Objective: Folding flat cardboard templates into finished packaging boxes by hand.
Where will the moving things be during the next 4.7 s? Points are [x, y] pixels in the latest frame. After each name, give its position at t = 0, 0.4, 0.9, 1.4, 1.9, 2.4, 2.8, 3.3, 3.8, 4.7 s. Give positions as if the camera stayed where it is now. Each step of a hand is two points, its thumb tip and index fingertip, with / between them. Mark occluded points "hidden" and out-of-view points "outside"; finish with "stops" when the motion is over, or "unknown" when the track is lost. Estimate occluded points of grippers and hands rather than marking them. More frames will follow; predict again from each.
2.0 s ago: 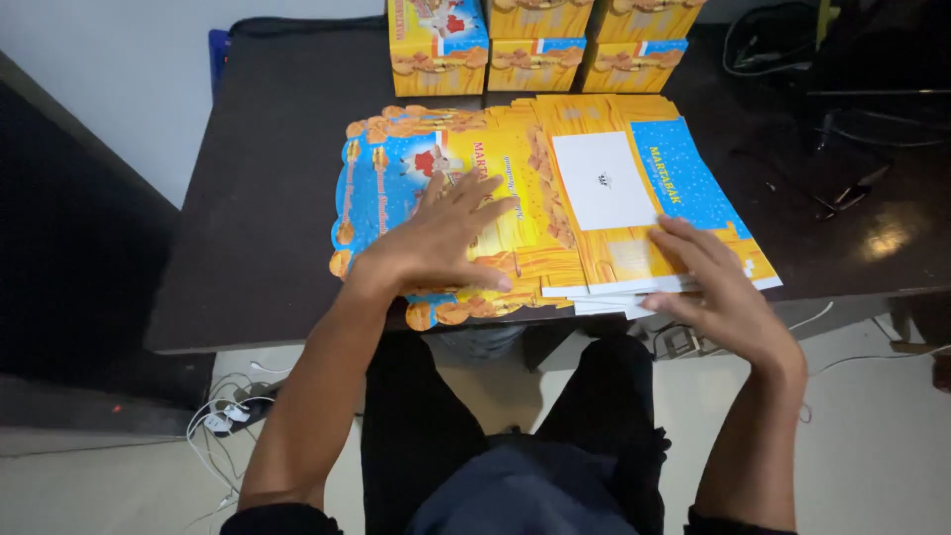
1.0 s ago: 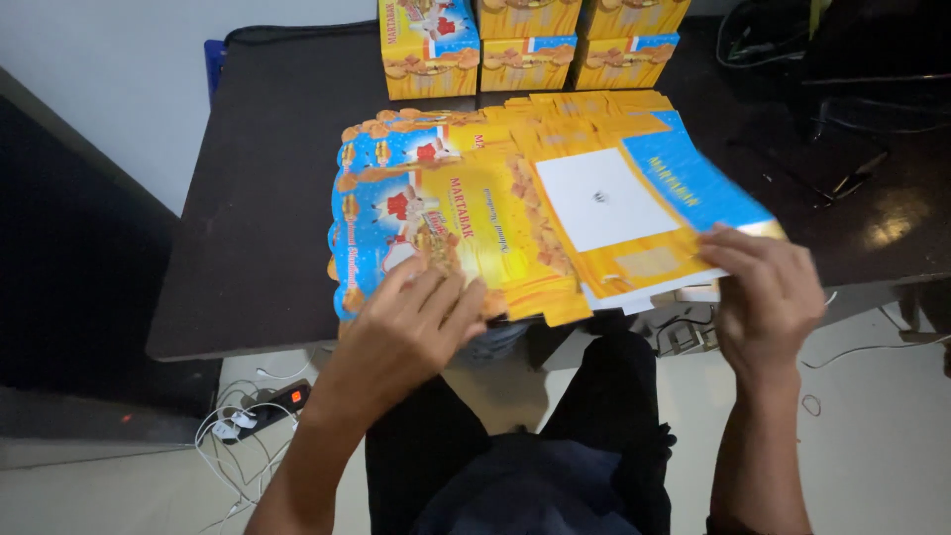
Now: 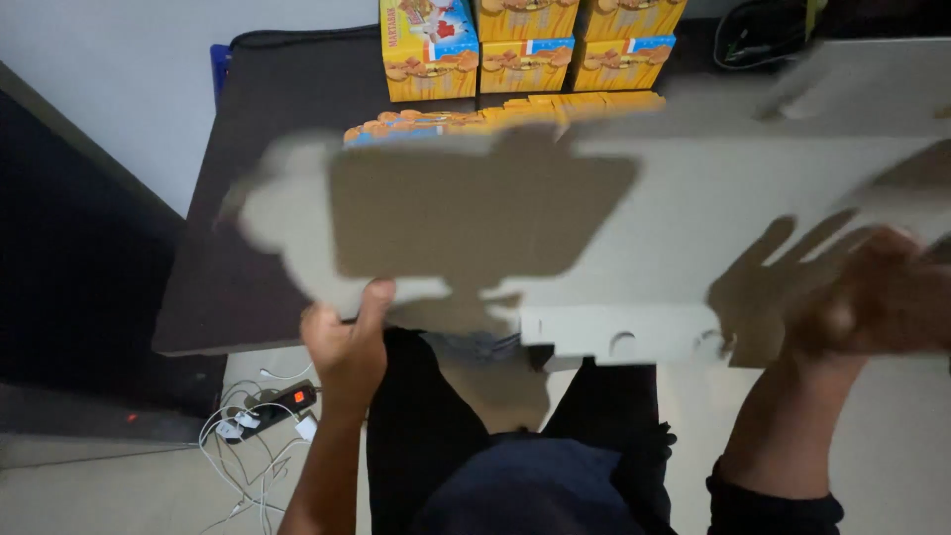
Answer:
yellow and blue cardboard box template: [594, 230] [507, 140] [486, 173] [478, 184] [473, 188] [471, 189] [462, 188] [455, 189] [472, 183] [483, 179]
left hand: [382, 281]/[382, 285] [352, 230]/[310, 195] [339, 227]/[296, 183] [327, 227]/[311, 200] [522, 256]/[514, 205] [532, 275]/[541, 248] [528, 247]/[530, 239] [520, 227]/[514, 219] [553, 236]/[559, 245] [589, 285]/[566, 233]
right hand: [887, 249]/[898, 276] [701, 187]/[730, 123] [634, 248]/[628, 209] [636, 248]/[624, 211] [640, 245]/[622, 223] [620, 259]/[615, 240] [611, 257]/[611, 238] [630, 241]/[619, 230] [638, 237]/[633, 232] [592, 246]/[613, 168]

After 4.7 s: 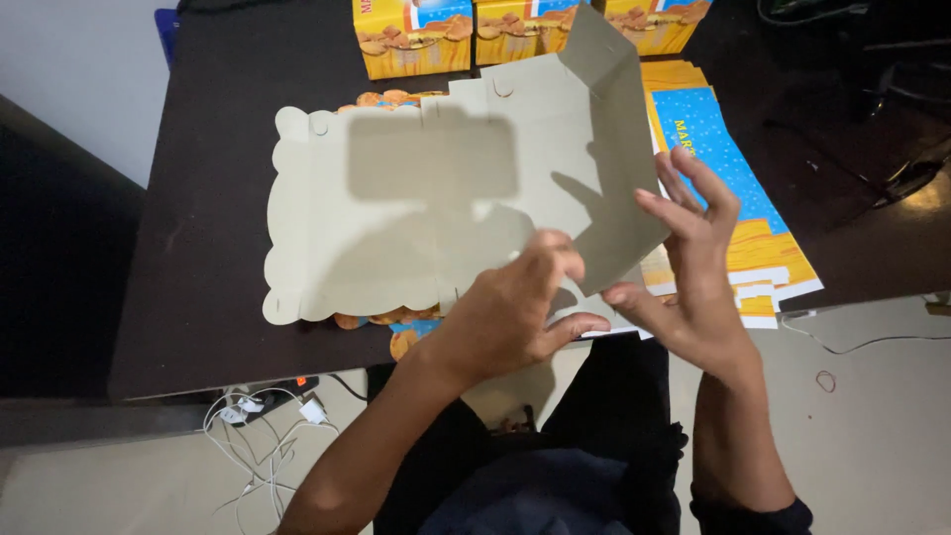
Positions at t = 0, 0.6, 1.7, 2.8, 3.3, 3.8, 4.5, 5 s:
yellow and blue cardboard box template: [475, 205] [460, 196] [452, 214] [431, 222] [436, 221] [449, 232] [458, 217] [462, 218]
left hand: [606, 331]/[578, 269] [600, 302]/[599, 231] [594, 275]/[588, 263] [567, 262]/[618, 228] [562, 271]/[626, 236] [587, 263]/[622, 252] [592, 280]/[625, 264] [589, 279]/[629, 264]
right hand: [612, 295]/[641, 197] [613, 267]/[657, 196] [585, 102]/[561, 94] [621, 314]/[611, 310] [618, 303]/[599, 296] [629, 288]/[628, 284] [627, 295]/[637, 292] [630, 300]/[643, 300]

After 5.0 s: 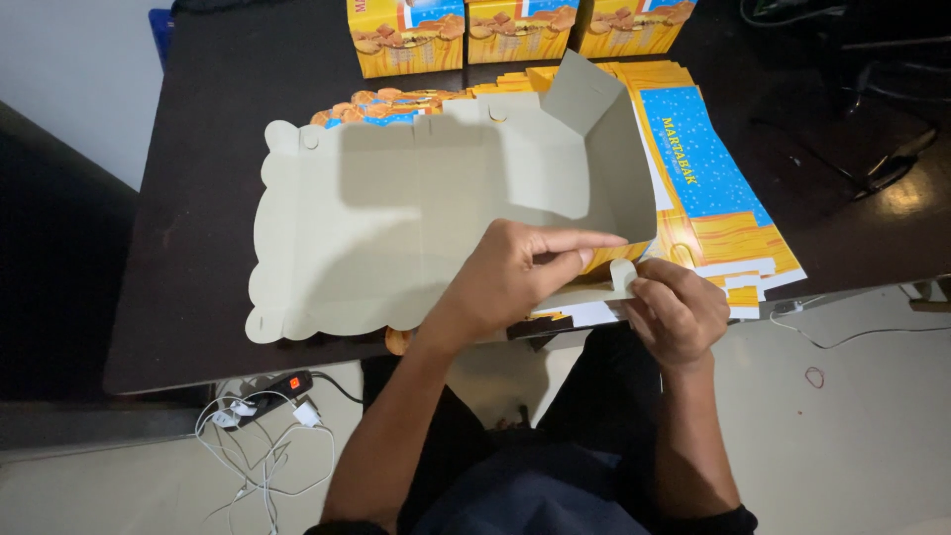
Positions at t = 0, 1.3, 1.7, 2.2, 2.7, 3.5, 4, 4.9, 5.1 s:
yellow and blue cardboard box template: [458, 205] [463, 225] [465, 225] [457, 228] [452, 222] [464, 200] [467, 202] [462, 225] [459, 227]
left hand: [581, 260]/[620, 245] [601, 277]/[662, 240] [635, 305]/[660, 245] [626, 274]/[635, 256] [617, 273]/[619, 272] [534, 352]/[529, 255] [439, 330]/[492, 289] [545, 322]/[557, 336] [551, 313]/[557, 325]
right hand: [622, 285]/[634, 284] [634, 281]/[645, 282] [630, 293]/[651, 279] [630, 274]/[676, 259] [611, 265]/[658, 212] [628, 241]/[658, 198] [620, 250]/[640, 214] [581, 272]/[574, 268] [574, 274]/[576, 271]

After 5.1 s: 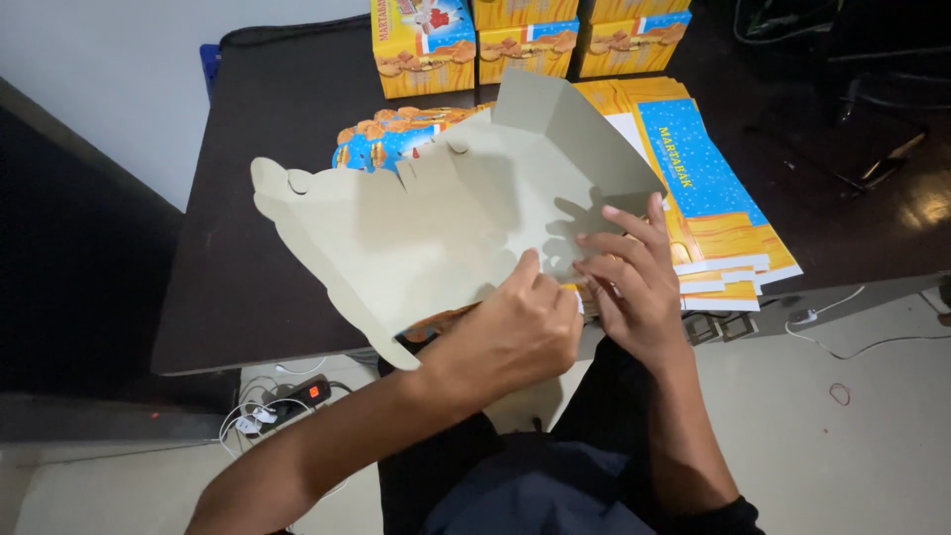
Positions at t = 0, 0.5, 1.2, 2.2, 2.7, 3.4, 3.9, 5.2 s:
yellow and blue cardboard box template: [468, 223] [478, 223] [500, 189] [539, 168] [550, 167] [557, 165] [600, 159] [629, 154]
left hand: [552, 299]/[558, 312] [513, 304]/[522, 293] [537, 271]/[549, 260] [643, 260]/[650, 231] [547, 296]/[576, 276] [554, 269]/[589, 215] [581, 255]/[592, 271] [611, 256]/[623, 282]
right hand: [573, 265]/[575, 262] [587, 263]/[588, 272] [577, 273]/[578, 288] [630, 250]/[651, 233] [608, 248]/[606, 264] [603, 251]/[606, 267] [591, 273]/[600, 289] [621, 266]/[628, 290]

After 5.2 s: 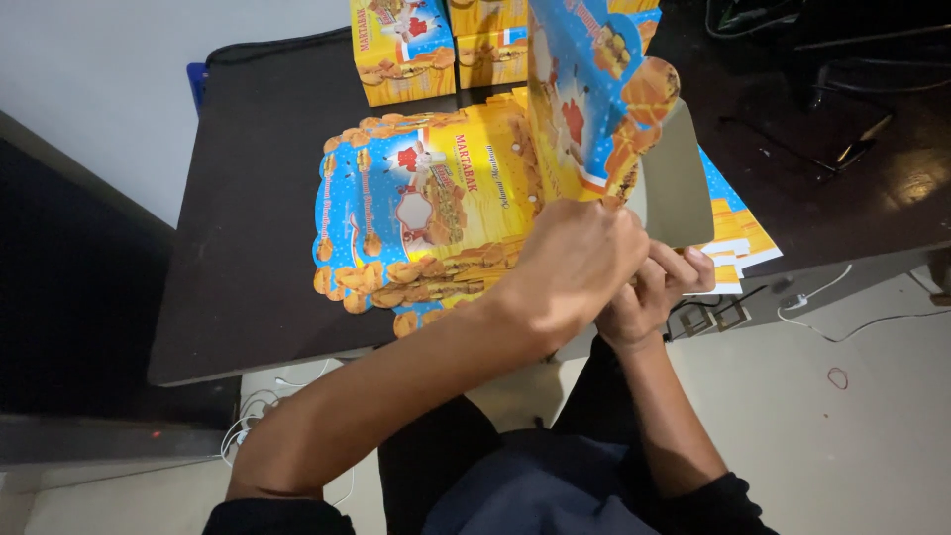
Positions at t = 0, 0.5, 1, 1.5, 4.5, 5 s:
yellow and blue cardboard box template: [602, 149] [601, 157] [589, 161] [546, 156] [590, 165] [590, 165]
left hand: [590, 248]/[603, 273] [581, 294]/[595, 261] [577, 288]/[580, 247] [488, 220]/[493, 218] [317, 506]/[316, 512] unknown
right hand: [602, 258]/[611, 281] [601, 256]/[622, 264] [587, 269]/[622, 262] [603, 282]/[635, 256] unknown

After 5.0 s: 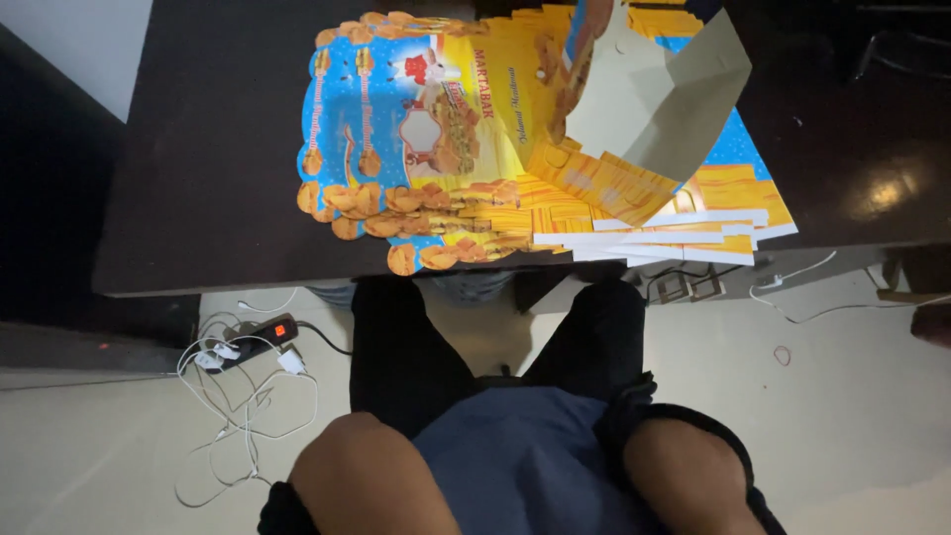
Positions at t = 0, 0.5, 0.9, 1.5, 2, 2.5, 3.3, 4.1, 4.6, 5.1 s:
yellow and blue cardboard box template: [624, 111] [624, 111] [624, 111] [568, 79] [553, 77] [529, 57] [510, 57] [521, 50] [561, 67] [564, 64]

